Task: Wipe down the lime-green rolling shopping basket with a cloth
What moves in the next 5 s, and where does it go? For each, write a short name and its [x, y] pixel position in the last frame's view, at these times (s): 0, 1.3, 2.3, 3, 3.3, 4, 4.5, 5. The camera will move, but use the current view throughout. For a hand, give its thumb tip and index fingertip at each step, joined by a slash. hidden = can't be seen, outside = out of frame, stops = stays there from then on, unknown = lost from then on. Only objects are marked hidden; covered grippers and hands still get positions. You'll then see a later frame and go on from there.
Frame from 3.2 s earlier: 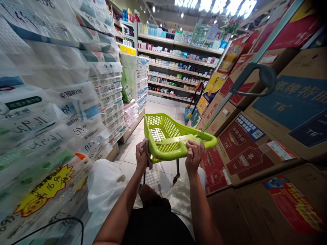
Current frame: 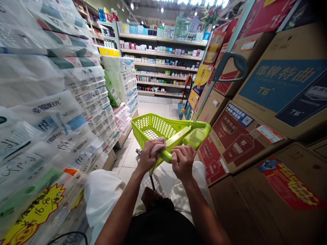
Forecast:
lime-green rolling shopping basket: [165, 134] [161, 135] [163, 136] [161, 139] [160, 139] [156, 141] stops
pinkish-grey cleaning cloth: [158, 145] [164, 147] [172, 129] [151, 142] [154, 145] [141, 151] [149, 151] [155, 156]
left hand: [156, 149]/[162, 144] [170, 146]/[183, 147] [181, 129]/[184, 128] [154, 147]/[158, 140] [158, 146]/[157, 143] [138, 146]/[136, 144] [152, 149]/[150, 148] [157, 157]/[155, 155]
right hand: [175, 153]/[171, 154] [194, 151]/[189, 157] [196, 152]/[190, 156] [195, 151]/[189, 156] [196, 151]/[190, 156] [195, 152]/[190, 157] [196, 151]/[191, 157] [196, 150]/[192, 156]

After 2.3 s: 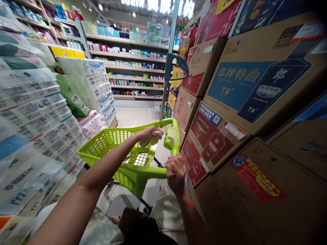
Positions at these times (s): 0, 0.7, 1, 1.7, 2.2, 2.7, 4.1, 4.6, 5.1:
lime-green rolling shopping basket: [132, 153] [131, 156] [129, 156] [126, 159] [126, 159] [125, 157] stops
pinkish-grey cleaning cloth: [147, 140] [122, 159] [125, 164] [113, 171] [121, 170] [130, 175] [133, 173] [134, 168] [127, 160]
left hand: [157, 138]/[160, 137] [127, 165]/[131, 155] [129, 164]/[130, 160] [107, 167]/[106, 164] [124, 168]/[122, 166] [132, 176]/[131, 172] [136, 176]/[136, 170] [133, 170]/[134, 163] [127, 165]/[131, 156]
right hand: [170, 166]/[165, 171] [169, 164]/[164, 170] [171, 164]/[165, 170] [170, 165]/[165, 171] [170, 164]/[167, 172] [171, 162]/[168, 170] [168, 162]/[165, 171] [169, 162]/[166, 169] [156, 162]/[154, 157]

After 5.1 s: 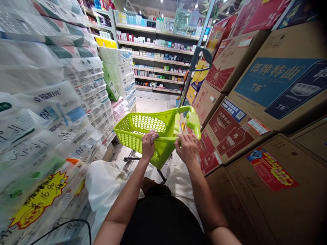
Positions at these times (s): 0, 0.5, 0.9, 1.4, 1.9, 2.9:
pinkish-grey cleaning cloth: [153, 137] [139, 136] [138, 138] [135, 141] [136, 142] [142, 148]
left hand: [153, 141]/[156, 134] [142, 141]/[146, 133] [141, 143]/[144, 135] [137, 147]/[139, 139] [132, 147]/[133, 140] [146, 150]/[145, 145]
right hand: [179, 140]/[177, 136] [177, 139]/[176, 137] [183, 136]/[180, 135] [171, 138]/[172, 138] [171, 138]/[172, 139] [172, 141]/[171, 141]

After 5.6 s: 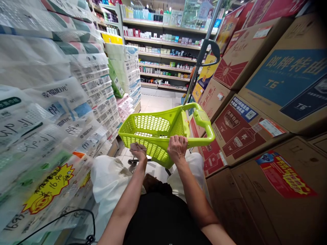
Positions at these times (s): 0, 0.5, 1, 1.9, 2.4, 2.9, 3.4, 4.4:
lime-green rolling shopping basket: [158, 133] [159, 133] [159, 131] [162, 130] [162, 128] [163, 128] [161, 127] [159, 130]
pinkish-grey cleaning cloth: hidden hidden [148, 141] [162, 141] [173, 142] [187, 138] [168, 133] [136, 136]
right hand: [171, 140]/[170, 141] [193, 136]/[192, 138] [186, 137]/[186, 140] [188, 138]/[185, 138] [209, 142]/[191, 137] [217, 145]/[202, 133] [192, 137]/[185, 132] [175, 130]/[175, 134]

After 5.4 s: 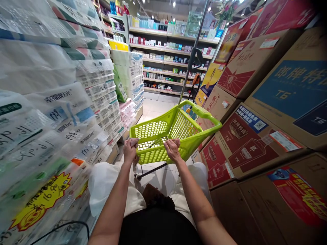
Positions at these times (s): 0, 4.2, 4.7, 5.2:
pinkish-grey cleaning cloth: [134, 145] [145, 158] [141, 157] [136, 157]
left hand: [134, 145]/[135, 140] [148, 159]/[146, 157] unknown
right hand: [165, 143]/[165, 147] [183, 140]/[178, 139] [185, 141]/[181, 142] [180, 141]/[179, 144]

